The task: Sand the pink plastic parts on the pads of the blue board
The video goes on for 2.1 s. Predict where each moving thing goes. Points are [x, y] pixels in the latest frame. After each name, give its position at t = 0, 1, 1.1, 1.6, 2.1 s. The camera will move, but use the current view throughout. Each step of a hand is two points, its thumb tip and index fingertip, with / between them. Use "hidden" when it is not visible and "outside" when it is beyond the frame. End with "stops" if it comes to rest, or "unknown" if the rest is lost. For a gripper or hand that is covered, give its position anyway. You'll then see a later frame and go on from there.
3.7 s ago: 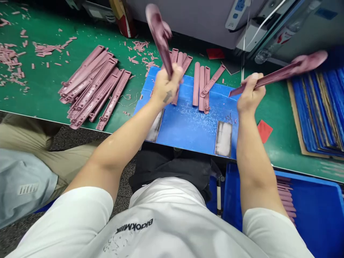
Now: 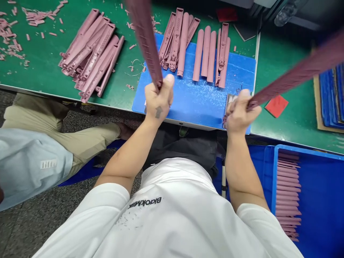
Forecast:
pink plastic part: [146, 39] [112, 44] [121, 46] [151, 114] [83, 42]
pink plastic part: hidden [303, 111] [303, 112] [243, 127] [300, 109]
left hand: [161, 71]/[154, 98] [151, 65]/[139, 91] [156, 64]/[142, 91] [152, 114]/[151, 106] [136, 55]/[131, 77]

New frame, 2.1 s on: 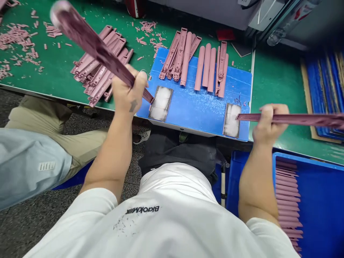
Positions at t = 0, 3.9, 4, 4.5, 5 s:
pink plastic part: [102, 54] [143, 32] [115, 104] [164, 58] hidden
pink plastic part: [293, 119] [306, 70] [301, 117] [235, 87] [214, 75]
left hand: [146, 66]/[139, 84] [173, 66]/[159, 91] [166, 85]/[155, 106] [191, 47]/[189, 40] [136, 48]/[144, 49]
right hand: [268, 102]/[261, 112] [259, 88]/[249, 104] [254, 103]/[242, 115] [224, 58]/[221, 60] [168, 49]/[171, 58]

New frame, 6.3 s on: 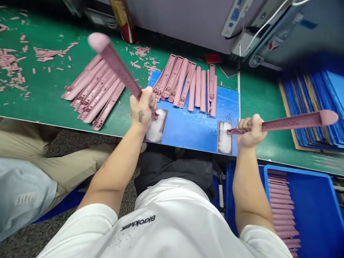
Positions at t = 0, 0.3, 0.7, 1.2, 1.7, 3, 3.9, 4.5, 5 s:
pink plastic part: [121, 72] [130, 77] [128, 53] [151, 71] [149, 53] [150, 76] [139, 128] [141, 65] [133, 67]
pink plastic part: [285, 123] [284, 125] [287, 104] [274, 107] [265, 88] [270, 109] [263, 150] [277, 104] [278, 104]
left hand: [154, 79]/[146, 99] [158, 79]/[148, 98] [152, 78]/[146, 99] [161, 81]/[152, 98] [166, 70]/[157, 84] [162, 91]/[149, 110] [158, 128]/[154, 122] [155, 78]/[152, 99] [150, 78]/[150, 97]
right hand: [258, 109]/[252, 123] [261, 105]/[257, 121] [272, 107]/[261, 123] [255, 102]/[255, 118] [248, 91]/[247, 103] [258, 111]/[249, 128] [245, 149]/[245, 139] [255, 105]/[247, 122] [254, 105]/[245, 120]

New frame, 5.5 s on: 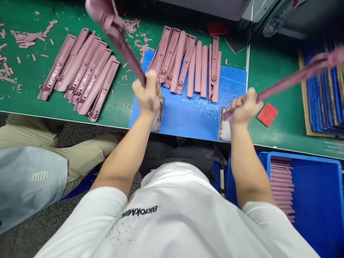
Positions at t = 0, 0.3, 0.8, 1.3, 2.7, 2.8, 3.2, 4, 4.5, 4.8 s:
pink plastic part: [124, 49] [122, 48] [120, 48] [118, 47] [136, 131] [124, 156] [199, 70] [196, 74] stops
pink plastic part: [285, 83] [271, 63] [277, 77] [286, 95] [249, 140] [249, 168] [230, 71] [221, 72] stops
pink plastic part: hidden hidden hidden hidden hidden hidden hidden [99, 80] outside [84, 54]
pink plastic part: hidden hidden hidden hidden hidden hidden hidden [122, 82] [214, 132] [201, 149]
right hand: [265, 82]/[248, 100] [252, 73]/[243, 87] unknown

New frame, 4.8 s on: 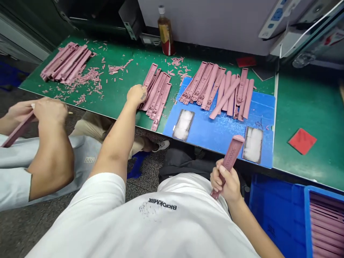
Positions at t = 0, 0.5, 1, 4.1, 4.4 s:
pink plastic part: [147, 82] [178, 78] [181, 80] [185, 132] [166, 109]
pink plastic part: [227, 165] [323, 144] [314, 126] [297, 160] hidden
left hand: [146, 86]/[138, 90] [190, 100]/[184, 101] [196, 89]/[185, 105] [190, 133]/[189, 122] [185, 117]/[180, 122]
right hand: [222, 167]/[219, 171] [285, 134]/[277, 150] [287, 117]/[277, 132] [282, 164]/[281, 152] unknown

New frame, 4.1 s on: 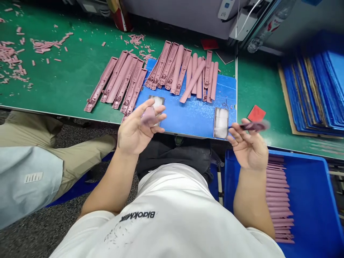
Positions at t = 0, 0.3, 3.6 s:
pink plastic part: [149, 115] [120, 89] [133, 84]
pink plastic part: [252, 126] hidden [272, 98]
left hand: [153, 114]/[154, 104] [148, 98]/[144, 106] [153, 83]/[152, 102]

